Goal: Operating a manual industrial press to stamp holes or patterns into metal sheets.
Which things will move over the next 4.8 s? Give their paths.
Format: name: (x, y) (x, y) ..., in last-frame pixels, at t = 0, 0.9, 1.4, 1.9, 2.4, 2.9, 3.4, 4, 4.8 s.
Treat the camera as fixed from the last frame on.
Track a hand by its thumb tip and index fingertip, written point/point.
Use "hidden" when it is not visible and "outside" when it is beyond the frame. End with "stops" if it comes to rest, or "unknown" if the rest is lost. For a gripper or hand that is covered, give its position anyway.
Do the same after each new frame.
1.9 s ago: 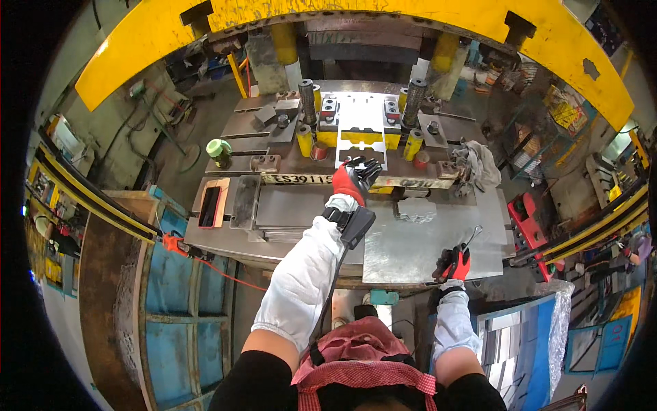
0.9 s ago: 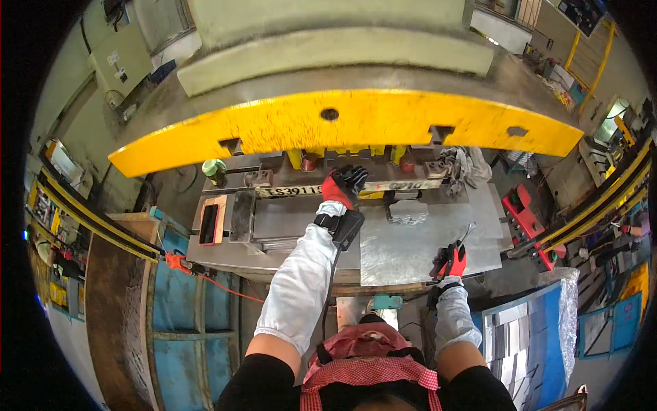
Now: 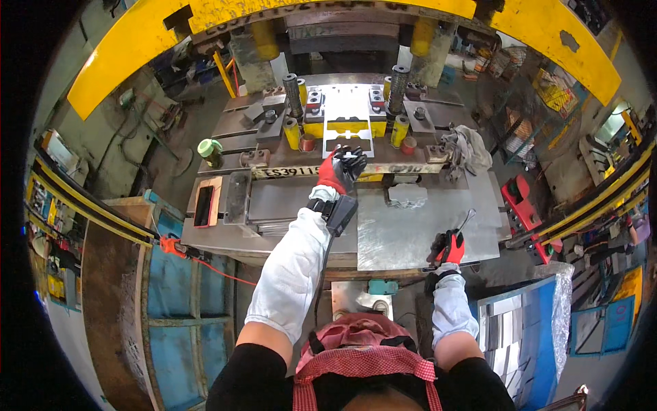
metal pickup wand: (459, 230) (391, 149) (448, 229) (427, 225) (368, 190) (361, 188) (411, 232) (397, 191) (387, 182)
rectangular metal sheet: (347, 117) (339, 144) (268, 277) (114, 349) hidden hidden hidden hidden hidden
rectangular metal sheet: (289, 200) (289, 200) (289, 200) (289, 200) (289, 200) (293, 197) (351, 162) (351, 129) (345, 121)
small stamped metal plate: hidden (356, 111) hidden hidden hidden hidden (408, 194) stops
left hand: (337, 147)/(348, 145) (333, 200)/(340, 199) (257, 345)/(252, 337) (137, 340)/(136, 330) (305, 289)/(305, 281) (292, 206)/(305, 211) (331, 174)/(341, 172) (334, 157)/(345, 154) (332, 149)/(343, 149)
right hand: (451, 232)/(450, 235) (399, 167)/(391, 159) (446, 223)/(441, 217) (424, 232)/(421, 220) (373, 198)/(371, 194) (371, 203)/(369, 196) (412, 252)/(404, 236) (398, 210)/(390, 198) (391, 194)/(385, 190)

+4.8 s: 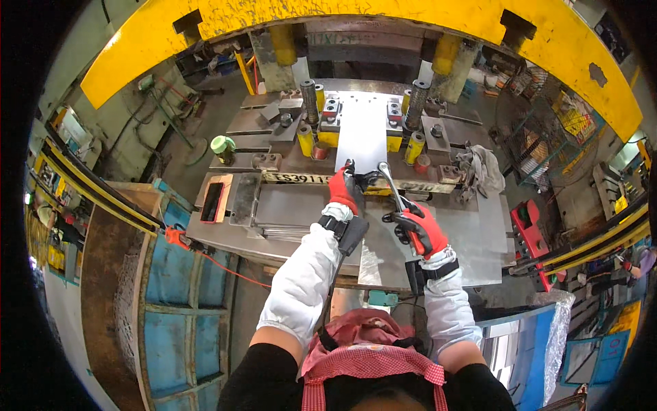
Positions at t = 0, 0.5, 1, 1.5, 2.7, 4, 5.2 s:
metal pickup wand: (398, 200) (444, 217) (467, 251) (469, 251) (469, 249) (469, 251) (439, 237)
right hand: (401, 214)/(396, 209) (436, 233)/(437, 215) (460, 251)/(459, 253) (462, 252)/(459, 254) (461, 250)/(460, 251) (459, 251)/(462, 248) (439, 252)/(433, 240)

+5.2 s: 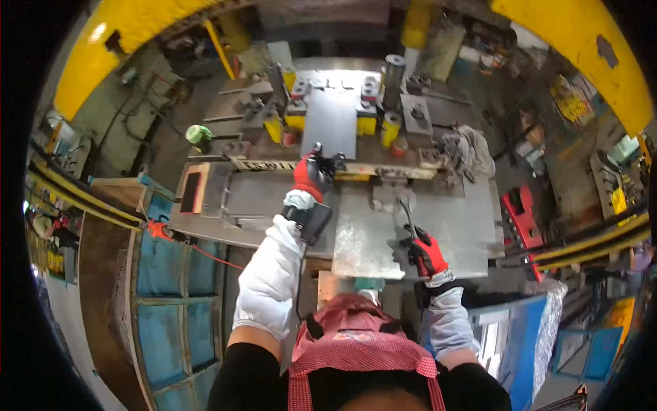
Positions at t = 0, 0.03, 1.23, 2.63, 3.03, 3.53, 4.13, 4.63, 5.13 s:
metal pickup wand: (412, 226) (408, 225) (443, 241) (448, 235) (448, 236) (446, 234) (449, 236) (444, 233) (454, 241)
rectangular metal sheet: (331, 122) (325, 121) (328, 104) stops
left hand: (310, 147)/(318, 143) (311, 143)/(319, 140) (395, 228)/(392, 224) (254, 255)/(249, 240) (254, 254)/(249, 238) (252, 254)/(248, 237) (255, 252)/(249, 231) (252, 253)/(250, 236) (253, 252)/(248, 237)
right hand: (412, 242)/(406, 229) (410, 239)/(404, 228) (436, 247)/(438, 236) (436, 241)/(443, 235) (437, 241)/(441, 236) (436, 240)/(441, 235) (437, 239)/(441, 236) (437, 240)/(440, 237) (437, 247)/(448, 233)

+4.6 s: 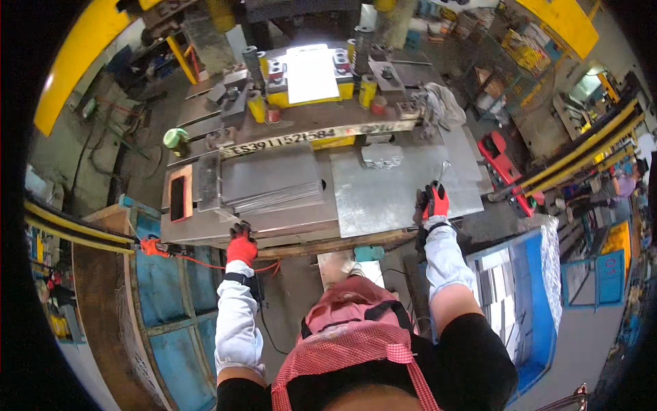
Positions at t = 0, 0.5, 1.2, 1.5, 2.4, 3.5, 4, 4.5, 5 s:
metal pickup wand: (440, 181) (454, 182) (358, 76) (420, 167) (344, 186) (347, 89) (386, 103) (450, 192) (450, 195)
rectangular metal sheet: (311, 74) (311, 74) (311, 74) (325, 73) (291, 193) (318, 87) (312, 85) (319, 82) (320, 83)
small stamped metal plate: hidden hidden (326, 43) (399, 138) (387, 152) stops
left hand: (257, 238)/(252, 222) (258, 238)/(250, 223) (298, 200)/(282, 185) (314, 105)/(322, 99) (262, 175)/(265, 169) (302, 115)/(315, 106) (301, 113)/(313, 107) (307, 110)/(320, 106) (311, 109)/(322, 107)
right hand: (435, 188)/(438, 185) (439, 190)/(446, 177) (359, 91)/(355, 84) (420, 184)/(415, 167) (374, 207)/(360, 175) (347, 92)/(342, 88) (389, 117)/(385, 108) (439, 197)/(437, 190) (441, 194)/(440, 191)

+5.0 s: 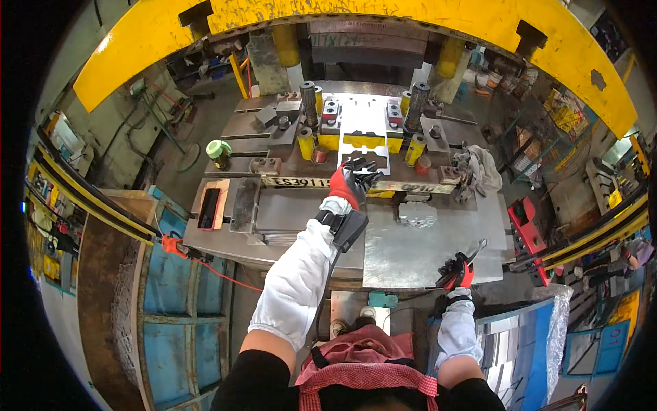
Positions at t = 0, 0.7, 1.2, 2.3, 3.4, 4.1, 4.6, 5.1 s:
metal pickup wand: (469, 259) (471, 257) (469, 258) (470, 259) (418, 229) (439, 229) (456, 230) (372, 212)
rectangular metal sheet: (363, 133) (363, 132) (364, 129) (365, 140) (118, 314) hidden hidden hidden
left hand: (351, 158)/(362, 157) (350, 157)/(361, 155) (347, 157)/(359, 156) (348, 174)/(362, 170) (168, 352)/(164, 343) (264, 307)/(268, 299) (284, 315)/(287, 309) (300, 316)/(301, 308)
right hand: (461, 257)/(460, 254) (462, 257)/(459, 254) (461, 257)/(459, 255) (461, 256)/(459, 255) (425, 246)/(423, 228) (442, 236)/(435, 230) (451, 245)/(446, 235) (383, 232)/(377, 214)

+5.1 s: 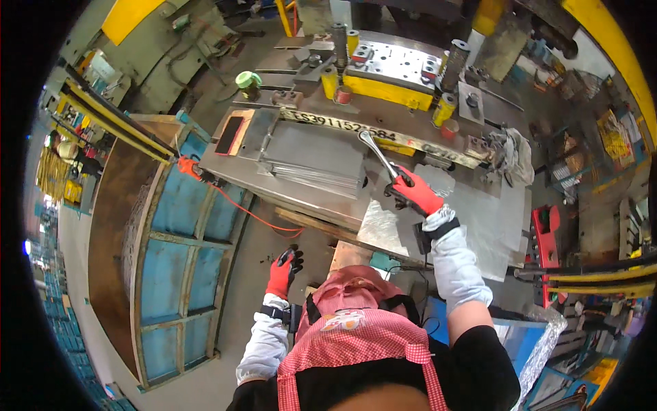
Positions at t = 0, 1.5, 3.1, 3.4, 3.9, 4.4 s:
metal pickup wand: (388, 165) (424, 158) (481, 233) (484, 234) (483, 233) (487, 238)
rectangular metal sheet: (315, 148) (395, 86) (393, 87) (398, 87) (397, 88) hidden
left hand: (291, 254)/(295, 247) (367, 99)/(380, 97) (372, 105)/(391, 114) (376, 105)/(393, 114) (376, 106)/(388, 111) (392, 121)/(392, 120)
right hand: (394, 189)/(393, 169) (426, 183)/(424, 167) (472, 234)/(473, 234) stops

